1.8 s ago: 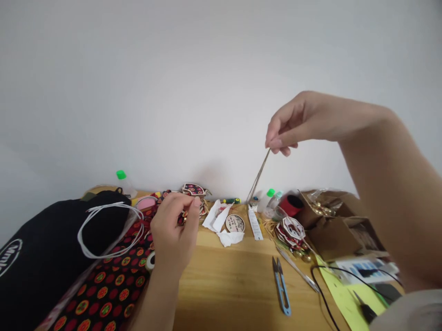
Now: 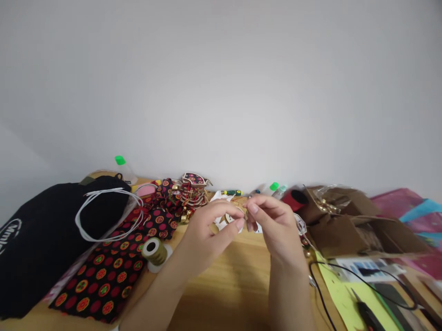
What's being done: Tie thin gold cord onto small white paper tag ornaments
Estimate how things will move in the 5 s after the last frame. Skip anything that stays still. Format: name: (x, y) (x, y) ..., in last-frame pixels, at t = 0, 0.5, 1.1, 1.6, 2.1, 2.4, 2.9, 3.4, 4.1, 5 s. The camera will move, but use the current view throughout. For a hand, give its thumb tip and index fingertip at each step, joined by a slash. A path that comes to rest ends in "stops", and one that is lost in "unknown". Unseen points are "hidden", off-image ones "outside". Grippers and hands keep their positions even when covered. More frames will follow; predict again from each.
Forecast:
thin gold cord bundle: (244, 213) (249, 213) (251, 225) (255, 231) (257, 231) (256, 233) (256, 234) (254, 228) (251, 224) (251, 232)
left hand: (241, 218)/(247, 223) (250, 222)/(258, 235) (249, 225)/(262, 242) (248, 228)/(261, 229) (253, 232)/(263, 239) (252, 231)/(261, 243) (251, 232)/(259, 247) (247, 230)/(255, 237) (243, 223)/(247, 224) (248, 224)/(254, 222)
right hand: (247, 205)/(246, 209) (255, 213)/(253, 208) (255, 218)/(256, 219) (260, 219)/(261, 227) (257, 220)/(260, 229) (256, 222)/(260, 229) (252, 227)/(260, 231) (258, 218)/(258, 229) (254, 224)/(252, 219) (255, 224)/(254, 230)

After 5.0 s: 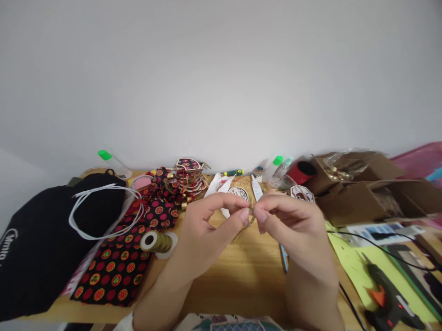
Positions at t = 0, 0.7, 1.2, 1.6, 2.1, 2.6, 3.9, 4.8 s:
left hand: (245, 211)/(251, 209) (241, 214)/(252, 207) (240, 213)/(251, 209) (242, 215)/(251, 212) (243, 213)/(251, 213) (242, 213)/(251, 214) (241, 214)/(249, 221) (241, 223)/(240, 223)
right hand: (253, 211)/(251, 219) (254, 212)/(253, 221) (253, 209)/(252, 217) (254, 210)/(252, 218) (254, 211)/(253, 219) (253, 211)/(251, 220) (250, 216)/(248, 225) (249, 219)/(250, 229)

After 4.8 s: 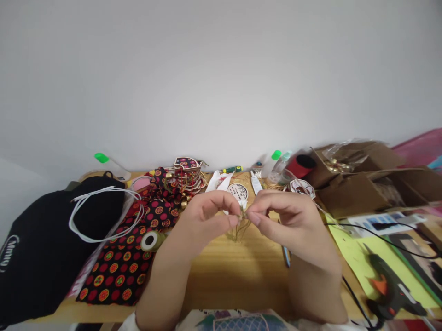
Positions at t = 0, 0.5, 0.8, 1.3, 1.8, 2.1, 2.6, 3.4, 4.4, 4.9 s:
left hand: (240, 219)/(239, 220) (243, 218)/(242, 218) (246, 213)/(243, 213) (247, 210)/(241, 216) (248, 209)/(241, 214) (247, 210)/(242, 216) (248, 210)/(243, 217) (244, 206)/(242, 211) (245, 205)/(242, 208) (247, 201)/(242, 209)
right hand: (248, 214)/(249, 225) (250, 215)/(252, 225) (249, 212)/(252, 224) (249, 211)/(252, 224) (248, 213)/(250, 224) (249, 216)/(251, 227) (249, 219)/(251, 227) (246, 214)/(249, 216) (251, 206)/(252, 211) (249, 205)/(251, 206)

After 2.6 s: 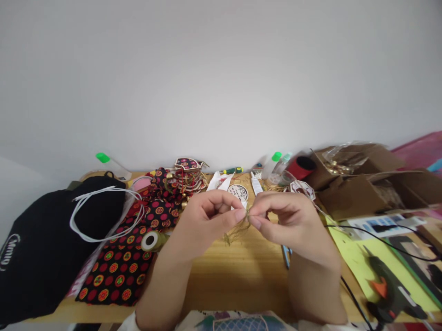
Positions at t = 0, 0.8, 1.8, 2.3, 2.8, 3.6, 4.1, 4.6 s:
thin gold cord bundle: (245, 222) (242, 219) (243, 216) (243, 214) (247, 215) (238, 212) (224, 208) (234, 204)
left hand: (248, 210)/(243, 217) (245, 206)/(242, 211) (245, 205)/(242, 208) (247, 201)/(242, 209) (249, 203)/(247, 215) (241, 194)/(236, 204) (227, 190)/(226, 201) (238, 198)/(238, 211)
right hand: (249, 219)/(251, 227) (247, 214)/(249, 216) (251, 206)/(252, 211) (249, 206)/(252, 206) (253, 204)/(257, 204) (247, 210)/(248, 224) (244, 225)/(235, 206) (247, 193)/(233, 187)

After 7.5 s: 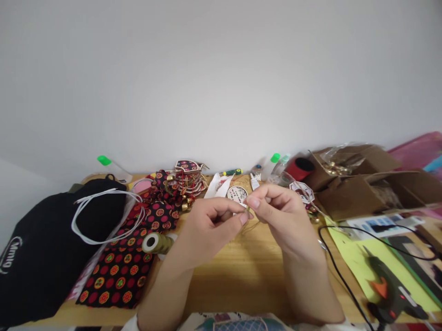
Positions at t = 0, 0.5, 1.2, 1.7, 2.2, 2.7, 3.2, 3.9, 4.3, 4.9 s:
thin gold cord bundle: (249, 214) (250, 215) (243, 212) (241, 206) (237, 201) (236, 199) (232, 199) (240, 200) (234, 202) (239, 198)
left hand: (247, 214)/(248, 226) (248, 216)/(246, 222) (249, 213)/(241, 222) (243, 205)/(238, 217) (236, 200)/(237, 211) (236, 201)/(238, 213) (234, 200)/(240, 203) (236, 200)/(241, 211) (237, 202)/(240, 211) (240, 200)/(241, 211)
right hand: (247, 200)/(249, 207) (246, 200)/(249, 208) (244, 199)/(245, 208) (249, 192)/(236, 196) (241, 204)/(235, 201) (239, 212)/(236, 180) (238, 197)/(231, 196) (245, 188)/(233, 198) (237, 197)/(230, 198) (239, 197)/(235, 206)

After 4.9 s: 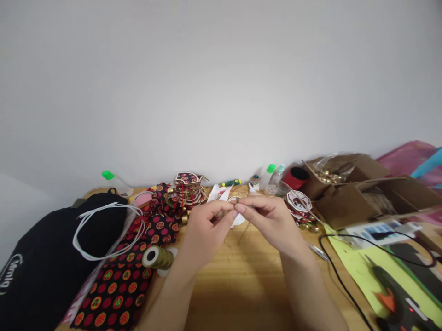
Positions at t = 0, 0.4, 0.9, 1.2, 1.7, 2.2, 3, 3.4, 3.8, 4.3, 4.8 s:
thin gold cord bundle: (235, 208) (240, 207) (233, 211) (235, 208) (239, 212) (237, 214) (225, 219) (221, 232) (224, 228) (231, 208) (231, 223)
left hand: (236, 210)/(238, 220) (237, 208)/(239, 212) (236, 216)/(240, 200) (238, 212)/(243, 209) (241, 214)/(241, 226) (234, 206)/(225, 233) (223, 198)/(232, 202) (226, 198)/(235, 204) (235, 205)/(239, 222) (237, 208)/(233, 229) (236, 208)/(237, 226)
right hand: (234, 207)/(231, 216) (240, 202)/(240, 211) (234, 210)/(231, 222) (237, 209)/(227, 204) (242, 206)/(236, 213) (243, 209)/(244, 222) (232, 236)/(237, 255) (228, 225)/(225, 231) (240, 215)/(235, 189) (239, 204)/(235, 191) (234, 198)/(230, 203)

